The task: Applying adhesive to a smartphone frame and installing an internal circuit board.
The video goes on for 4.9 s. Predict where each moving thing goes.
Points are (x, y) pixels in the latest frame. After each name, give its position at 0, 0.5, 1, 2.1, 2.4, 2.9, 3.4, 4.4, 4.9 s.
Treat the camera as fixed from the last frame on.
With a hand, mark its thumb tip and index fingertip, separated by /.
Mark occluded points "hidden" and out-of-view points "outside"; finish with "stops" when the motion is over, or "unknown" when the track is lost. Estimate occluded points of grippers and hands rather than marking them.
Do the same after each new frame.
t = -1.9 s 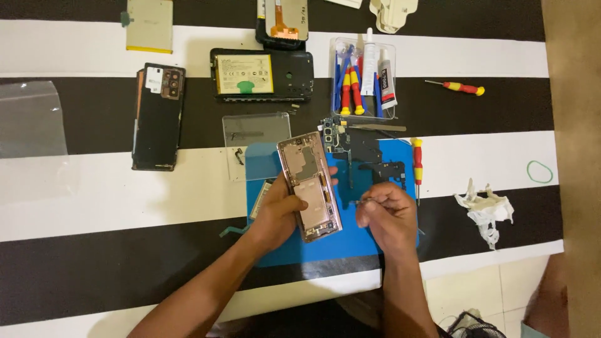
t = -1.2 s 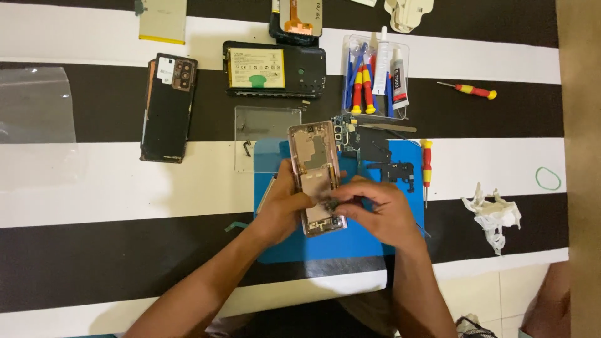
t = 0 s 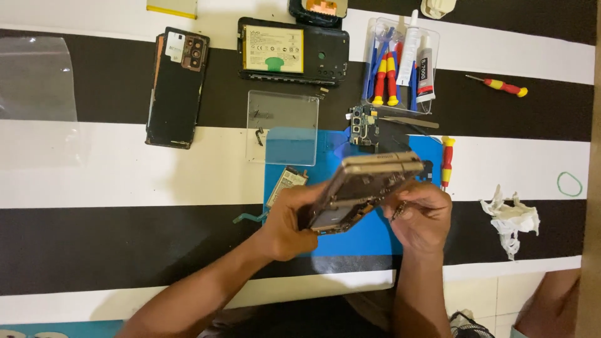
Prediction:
bronze smartphone frame: (357, 192) (347, 177) (335, 175) (341, 181) (343, 181) (346, 184) (349, 187) (362, 187) (355, 171)
small green circuit board: (398, 210) (385, 198) (379, 190) (365, 205) (398, 209) (422, 218) (430, 221) (380, 208) (449, 183)
left hand: (318, 238)/(355, 192) (325, 223)/(342, 155) (329, 208)/(345, 159) (350, 203)/(336, 145) (351, 205)/(340, 145) (350, 211)/(339, 151) (353, 214)/(344, 152) (359, 211)/(362, 157) (362, 201)/(345, 115)
right hand: (401, 213)/(404, 199) (388, 199)/(386, 182) (384, 191)/(383, 171) (371, 206)/(368, 189) (393, 199)/(386, 194) (424, 230)/(417, 208) (434, 239)/(427, 210) (387, 206)/(385, 184) (443, 195)/(430, 165)

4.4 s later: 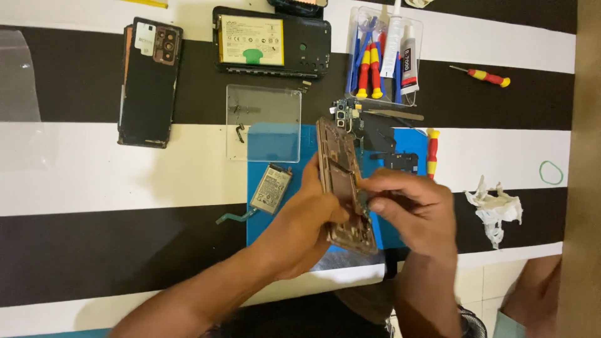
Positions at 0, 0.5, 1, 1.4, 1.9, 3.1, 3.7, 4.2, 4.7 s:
bronze smartphone frame: (345, 186) (337, 170) (342, 177) (345, 192) (347, 202) (333, 219) (330, 219) (355, 228) (356, 214)
small green circuit board: (364, 207) (430, 182) (461, 212) (457, 229) (437, 188) (400, 179) (380, 212) (377, 241) (405, 228)
left hand: (341, 211)/(345, 154) (344, 202)/(326, 112) (345, 203)/(336, 124) (338, 222)/(350, 144) (337, 228)/(356, 149) (323, 235)/(339, 181) (320, 231)/(314, 192) (350, 251)/(333, 190) (337, 242)/(332, 186)
right hand: (371, 204)/(369, 182) (425, 195)/(411, 164) (472, 211)/(473, 210) (473, 232)/(470, 227) (425, 196)/(436, 181) (409, 178)/(400, 155) (386, 212)/(384, 191) (386, 241)/(383, 226) (411, 230)/(413, 217)

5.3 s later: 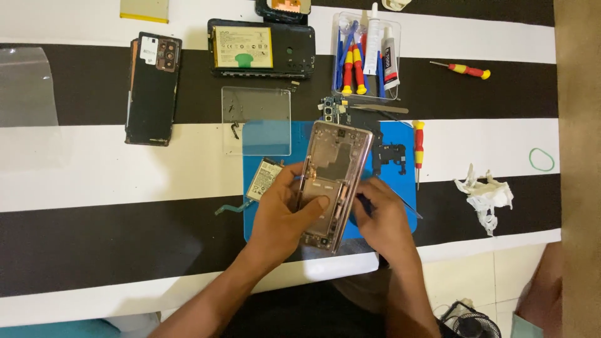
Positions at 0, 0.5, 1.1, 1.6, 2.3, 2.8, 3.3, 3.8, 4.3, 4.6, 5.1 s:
bronze smartphone frame: (333, 186) (330, 166) (317, 164) (316, 165) (312, 169) (338, 198) (356, 228) (292, 155) (274, 137) (278, 137) (277, 142)
red and yellow screwdriver: (419, 150) (419, 150) (419, 150) (419, 150) (419, 150) (419, 150) (419, 150) (419, 150) (419, 150) (419, 150) (434, 152)
pointed metal tweezers: (406, 204) (406, 204) (406, 204) (406, 204) (406, 204) (406, 204) (406, 204) (406, 204) (401, 196) (398, 191) (390, 186)
left hand: (327, 202)/(319, 168) (322, 178)/(316, 153) (321, 173)/(307, 148) (318, 171)/(303, 150) (308, 165)/(305, 152) (330, 195)/(327, 177) (347, 216)/(304, 159) (315, 173)/(303, 163) (294, 150)/(294, 121) (298, 145)/(295, 118) (294, 148)/(288, 118)
right hand: (352, 197)/(345, 191) (342, 189)/(336, 185) (340, 172)/(327, 180) (351, 202)/(325, 201) (327, 223)/(327, 198) (352, 259)/(355, 237) unknown

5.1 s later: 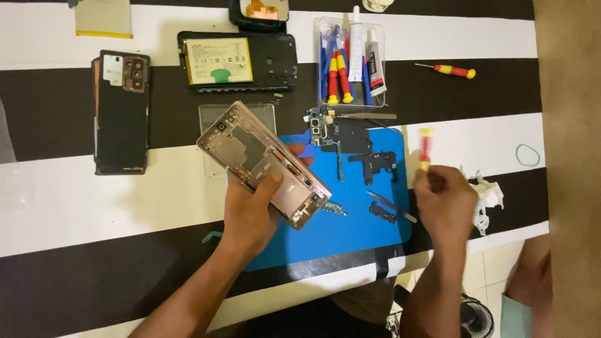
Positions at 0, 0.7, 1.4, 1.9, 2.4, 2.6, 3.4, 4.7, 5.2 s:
bronze smartphone frame: (264, 165) (275, 182) (258, 184) (247, 189) (245, 190) (242, 189) (257, 163) (284, 182) (289, 187)
small green circuit board: (335, 208) (335, 208) (335, 208) (335, 208) (335, 208) (335, 208) (335, 208) (406, 237) (417, 254)
red and yellow screwdriver: (424, 158) (386, 260) (374, 265) (369, 263) (367, 258) (378, 243) (387, 172) stops
left hand: (283, 172)/(273, 138) (281, 180)/(281, 150) (274, 186)/(275, 160) (269, 194)/(271, 167) (269, 196)/(270, 168) (270, 197)/(263, 165) (277, 173)/(261, 137) (298, 189)/(286, 159) (303, 193)/(291, 160)
right hand: (421, 175)/(428, 172) (360, 253)/(378, 243) (351, 255)/(369, 254) (353, 259)/(369, 254) (354, 254)/(367, 249) (367, 248)/(376, 241) (395, 191)/(401, 181) (383, 249)/(396, 242) (397, 276)/(401, 268)

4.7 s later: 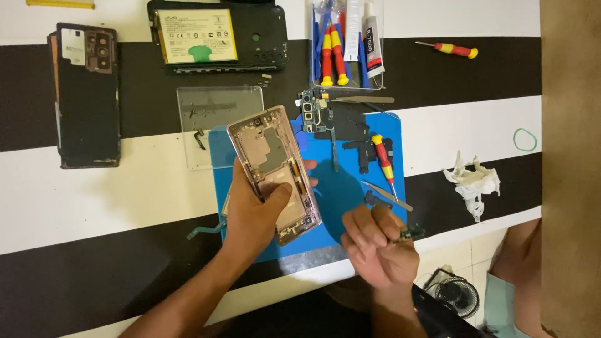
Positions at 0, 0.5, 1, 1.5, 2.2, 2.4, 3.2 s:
bronze smartphone frame: (274, 175) (279, 179) (282, 180) (294, 197) (290, 199) stops
small green circuit board: (407, 235) (421, 258) (426, 253) (353, 215) (331, 217) (329, 213) (326, 209)
left hand: (289, 181)/(275, 149) (295, 186)/(281, 150) (297, 187)/(284, 155) (324, 212)/(326, 171) (327, 219)/(325, 177) (325, 217)/(321, 174) (325, 214)/(319, 178)
right hand: (380, 245)/(394, 237) (396, 276)/(401, 266) (390, 275)/(403, 260) (356, 225)/(356, 216) (340, 232)/(341, 216) (332, 236)/(337, 216) (333, 218)/(336, 216)

